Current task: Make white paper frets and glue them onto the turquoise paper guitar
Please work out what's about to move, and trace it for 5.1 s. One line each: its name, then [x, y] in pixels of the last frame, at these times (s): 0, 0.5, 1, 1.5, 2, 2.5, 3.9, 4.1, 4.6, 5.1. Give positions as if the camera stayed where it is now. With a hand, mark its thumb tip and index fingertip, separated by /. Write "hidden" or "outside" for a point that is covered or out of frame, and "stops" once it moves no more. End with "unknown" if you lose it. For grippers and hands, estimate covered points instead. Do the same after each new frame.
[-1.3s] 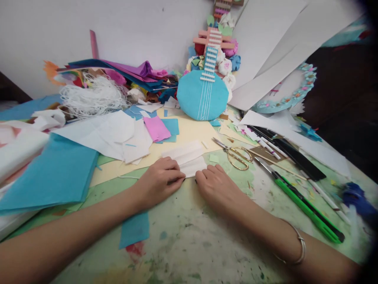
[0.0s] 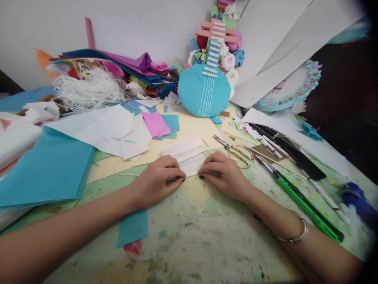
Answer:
left hand: [177, 178]/[182, 182] [174, 179]/[173, 183] [174, 176]/[167, 181] [172, 175]/[177, 178] [172, 180]/[169, 184] [172, 176]/[165, 181] [174, 174]/[175, 182] [170, 171]/[173, 180] [170, 172]/[175, 179] [174, 173]/[172, 181]
right hand: [199, 175]/[195, 177] [198, 171]/[197, 175] [198, 168]/[200, 172] [204, 167]/[200, 170] [204, 168]/[200, 171] [205, 173]/[206, 177] [204, 173]/[202, 175] stops

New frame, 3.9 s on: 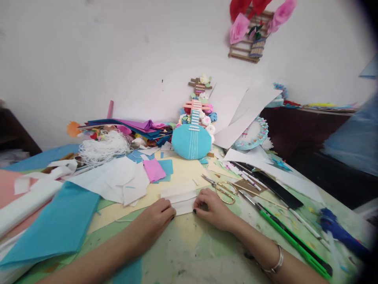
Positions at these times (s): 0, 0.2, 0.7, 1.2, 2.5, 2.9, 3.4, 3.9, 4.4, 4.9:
left hand: [167, 216]/[168, 225] [163, 213]/[166, 223] [163, 214]/[167, 222] [167, 215]/[165, 224] [160, 213]/[164, 217] [161, 217]/[163, 222] [162, 212]/[161, 218] [161, 211]/[161, 216] [162, 214]/[166, 219] [162, 210]/[161, 215]
right hand: [194, 213]/[192, 215] [195, 213]/[192, 214] [195, 212]/[190, 212] [194, 210]/[191, 213] [195, 207]/[194, 210] [195, 206]/[191, 207] [195, 209]/[193, 212] stops

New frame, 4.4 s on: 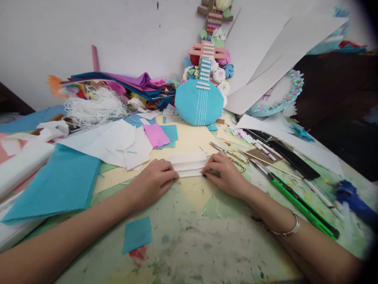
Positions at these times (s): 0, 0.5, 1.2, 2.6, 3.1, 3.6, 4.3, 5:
left hand: [168, 179]/[172, 183] [169, 175]/[168, 179] [165, 175]/[170, 179] [169, 181]/[170, 188] [164, 179]/[171, 183] [166, 177]/[171, 181] [167, 175]/[164, 178] [171, 177]/[171, 182]

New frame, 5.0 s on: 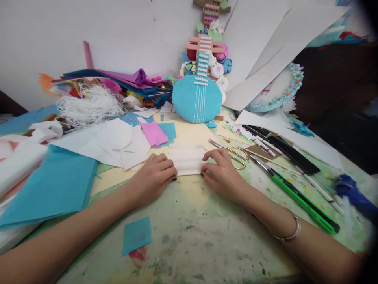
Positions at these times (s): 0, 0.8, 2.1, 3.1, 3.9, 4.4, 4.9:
creased white paper sheet: [187, 161] [189, 161] [202, 200] [208, 212] [208, 213] [210, 209] [225, 198]
left hand: [170, 176]/[170, 181] [167, 172]/[169, 177] [173, 194]/[171, 203] [171, 196]/[173, 197] [192, 238]/[185, 209] [195, 235]/[186, 205] [211, 216]/[205, 194]
right hand: [202, 171]/[199, 176] [205, 174]/[199, 177] [200, 234]/[198, 241] [200, 247]/[198, 247] [220, 200]/[220, 185] [214, 196]/[222, 201] [231, 189]/[230, 189]

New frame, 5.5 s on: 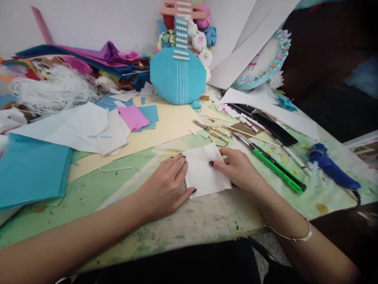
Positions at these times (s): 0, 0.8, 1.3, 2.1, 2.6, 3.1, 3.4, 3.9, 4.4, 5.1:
blue hot glue gun: [331, 167] [325, 162] [323, 160] [224, 162] [217, 159] [216, 162] [217, 164] [216, 164] [215, 161] [220, 177]
left hand: [190, 191]/[184, 166] [184, 195]/[183, 173] [185, 195]/[181, 173] [182, 187]/[180, 166] stops

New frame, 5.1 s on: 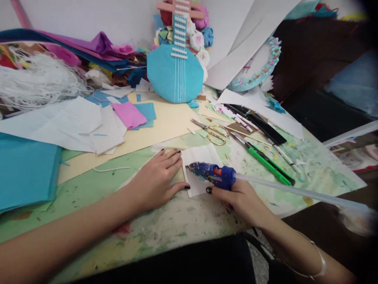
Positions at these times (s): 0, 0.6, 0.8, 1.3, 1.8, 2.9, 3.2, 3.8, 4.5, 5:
blue hot glue gun: [217, 175] [225, 192] [228, 198] [234, 212] [238, 220] [232, 223] [233, 225] [229, 217] [214, 177] [228, 204]

